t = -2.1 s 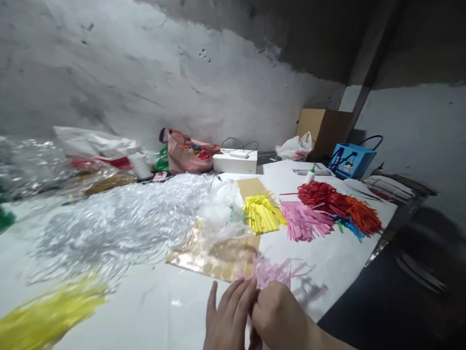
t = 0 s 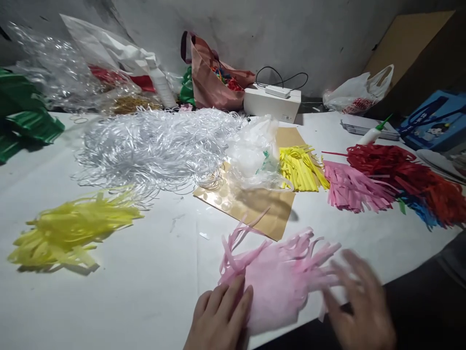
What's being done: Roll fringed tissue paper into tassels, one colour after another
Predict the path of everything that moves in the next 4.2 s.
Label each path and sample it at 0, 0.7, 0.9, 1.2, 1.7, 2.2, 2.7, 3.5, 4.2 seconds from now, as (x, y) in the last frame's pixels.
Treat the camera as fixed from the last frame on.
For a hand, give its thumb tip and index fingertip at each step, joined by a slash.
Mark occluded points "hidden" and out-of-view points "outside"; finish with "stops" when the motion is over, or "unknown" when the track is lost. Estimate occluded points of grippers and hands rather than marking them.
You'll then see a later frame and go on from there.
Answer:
pink fringed tissue sheet: (275, 282) (269, 286) (278, 283) (280, 281) (273, 270) (274, 266) (272, 266) (273, 271) (270, 273)
left hand: (235, 313)/(252, 288) (185, 327)/(193, 285) (286, 349)/(316, 333) (277, 327)/(279, 275) (251, 300)/(259, 288) (253, 254)/(250, 271) (254, 256)/(252, 266) (251, 274)/(253, 284) (255, 276)/(263, 281)
right hand: (318, 283)/(321, 263) (300, 303)/(273, 290) (296, 306)/(275, 290) (306, 307)/(284, 294) (301, 280)/(289, 278) (292, 254)/(290, 259) (285, 281)/(273, 277) (295, 260)/(297, 272) (280, 277)/(276, 287)

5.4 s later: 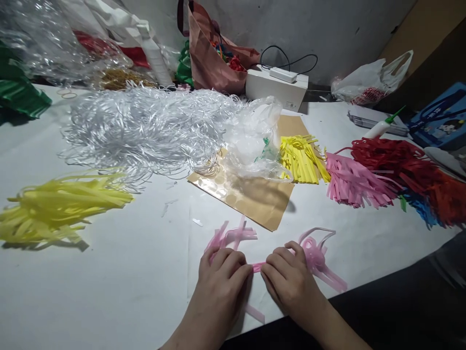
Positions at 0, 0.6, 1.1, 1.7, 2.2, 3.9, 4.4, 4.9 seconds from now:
pink fringed tissue sheet: (257, 267) (256, 270) (260, 266) (256, 268) (167, 326) (285, 193) (265, 195) (252, 226)
left hand: (243, 270)/(255, 272) (241, 270)/(247, 282) (238, 267)/(243, 273) (246, 265)/(250, 276) (175, 328)/(184, 323) (251, 153)/(251, 156) (234, 193)/(235, 195) (209, 236)/(216, 236)
right hand: (266, 268)/(264, 279) (272, 264)/(269, 273) (280, 249)/(279, 258) (267, 266)/(265, 270) (184, 312)/(163, 321) (256, 189)/(252, 202) (250, 204)/(241, 211) (229, 242)/(223, 252)

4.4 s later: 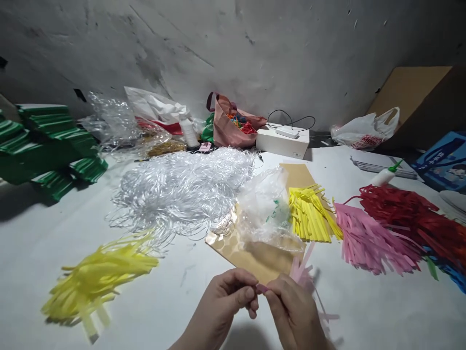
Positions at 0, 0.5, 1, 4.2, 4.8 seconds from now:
pink fringed tissue sheet: (284, 286) outside outside hidden hidden
stack of pink fringed tissue: (373, 240) (373, 240) (373, 240) (358, 244) (375, 251)
left hand: (257, 290)/(257, 284) (237, 341)/(243, 343) outside (350, 275)/(340, 267) (373, 246)/(362, 230)
right hand: (271, 295)/(262, 301) (255, 349)/outside outside (355, 209)/(353, 205) (362, 237)/(366, 242)

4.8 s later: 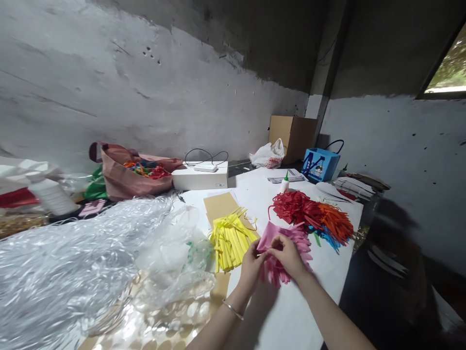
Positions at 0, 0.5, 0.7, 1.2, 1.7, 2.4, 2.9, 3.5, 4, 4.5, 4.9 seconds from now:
stack of pink fringed tissue: (282, 251) (259, 304) (247, 339) outside outside outside outside outside outside outside outside
left hand: (271, 250)/(266, 239) (243, 295)/(244, 283) (223, 328)/(229, 313) outside outside outside outside outside outside outside outside
right hand: (265, 246)/(270, 248) (247, 296)/(245, 301) (227, 337)/(232, 338) outside outside outside outside outside (214, 349)/outside (219, 344)/(202, 339) (222, 345)/outside

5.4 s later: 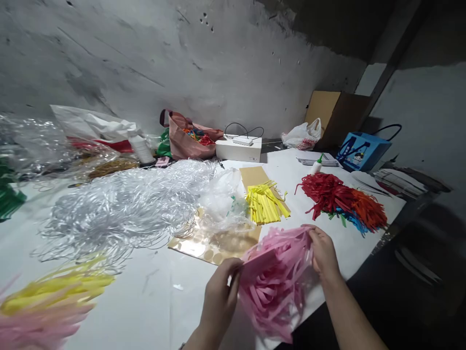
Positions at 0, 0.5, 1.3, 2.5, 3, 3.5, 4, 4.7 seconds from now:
stack of pink fringed tissue: (269, 282) (267, 220) (277, 217) stops
pink fringed tissue sheet: (295, 240) (287, 254) (265, 292) (218, 310) (204, 320) (207, 334) (202, 321) (204, 314)
left hand: (240, 269)/(245, 266) (260, 188)/(259, 192) (260, 284)/(268, 260) (199, 340)/(206, 336) outside/(186, 346) outside (174, 338)/outside (183, 309)/(182, 325)

